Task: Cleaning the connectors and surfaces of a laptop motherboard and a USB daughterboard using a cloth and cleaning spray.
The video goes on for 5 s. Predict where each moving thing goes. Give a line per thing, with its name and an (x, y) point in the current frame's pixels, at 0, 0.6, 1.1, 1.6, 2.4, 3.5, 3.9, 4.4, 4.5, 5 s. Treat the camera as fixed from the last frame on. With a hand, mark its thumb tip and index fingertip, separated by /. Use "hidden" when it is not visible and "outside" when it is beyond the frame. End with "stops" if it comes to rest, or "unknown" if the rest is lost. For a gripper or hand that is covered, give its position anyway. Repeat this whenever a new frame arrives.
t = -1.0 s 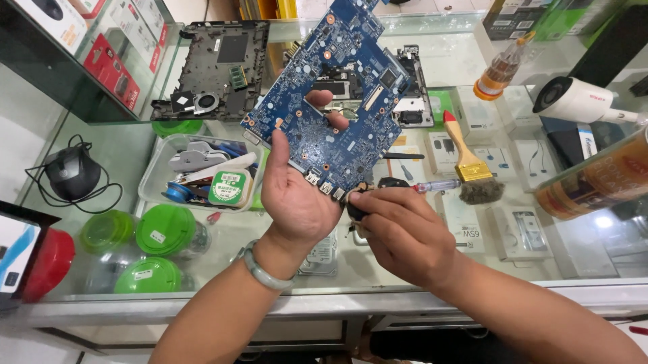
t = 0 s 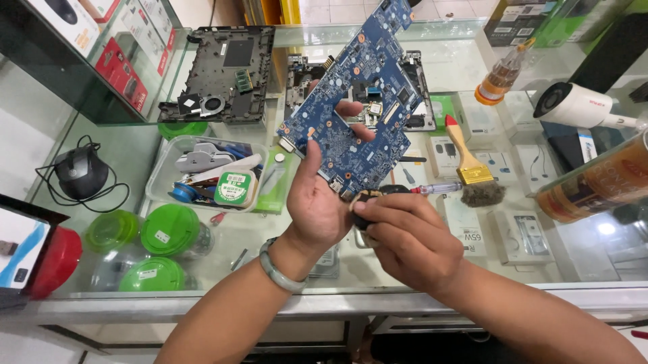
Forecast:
blue laptop motherboard: (356, 109) (392, 123) (398, 132) (430, 136) (425, 143) (410, 144) (380, 130) (369, 124) (363, 121) (352, 115)
black and beige patterned cloth: (373, 205) (363, 210) (417, 216) (386, 224) (412, 242) (398, 255) (514, 176) (454, 206) (450, 205) (450, 193)
orange spray can: (599, 180) (599, 180) (599, 180) (599, 180) (599, 180) (599, 180) (599, 180) (599, 180) (599, 180) (613, 176)
left hand: (312, 140)/(350, 110) (322, 186)/(362, 109) (326, 166)/(379, 111) (369, 189)/(412, 138) (370, 189)/(406, 134) (333, 173)/(384, 116) (328, 127)/(363, 119) (327, 118)/(351, 97) (324, 114)/(353, 99) (309, 103)/(355, 97)
right hand: (371, 231)/(373, 228) (373, 226)/(368, 218) (419, 203)/(442, 210) (394, 227)/(393, 221) (406, 252)/(428, 242) (406, 277)/(420, 256) (595, 127)/(618, 114) (475, 143)/(461, 128) (445, 144)/(455, 106) (587, 153)/outside

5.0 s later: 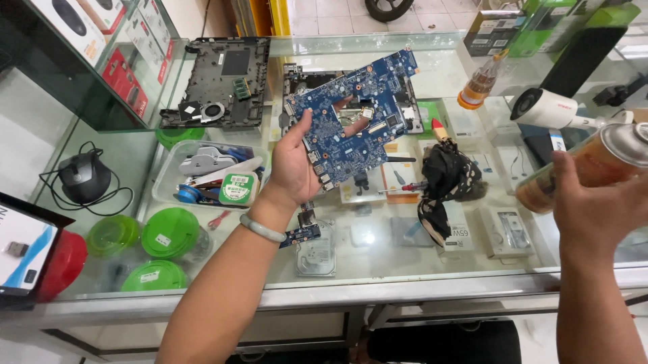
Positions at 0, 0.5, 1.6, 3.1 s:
blue laptop motherboard: (349, 119) (349, 122) (364, 168) (368, 147)
orange spray can: (582, 170) (491, 173) (378, 144) (544, 141)
left hand: (311, 109)/(352, 103) (293, 104)/(350, 98) (305, 123)/(364, 128) (301, 122)/(362, 117)
right hand: (558, 149)/(638, 154) (463, 170)/(481, 86) (389, 170)/(334, 137) (527, 121)/(594, 82)

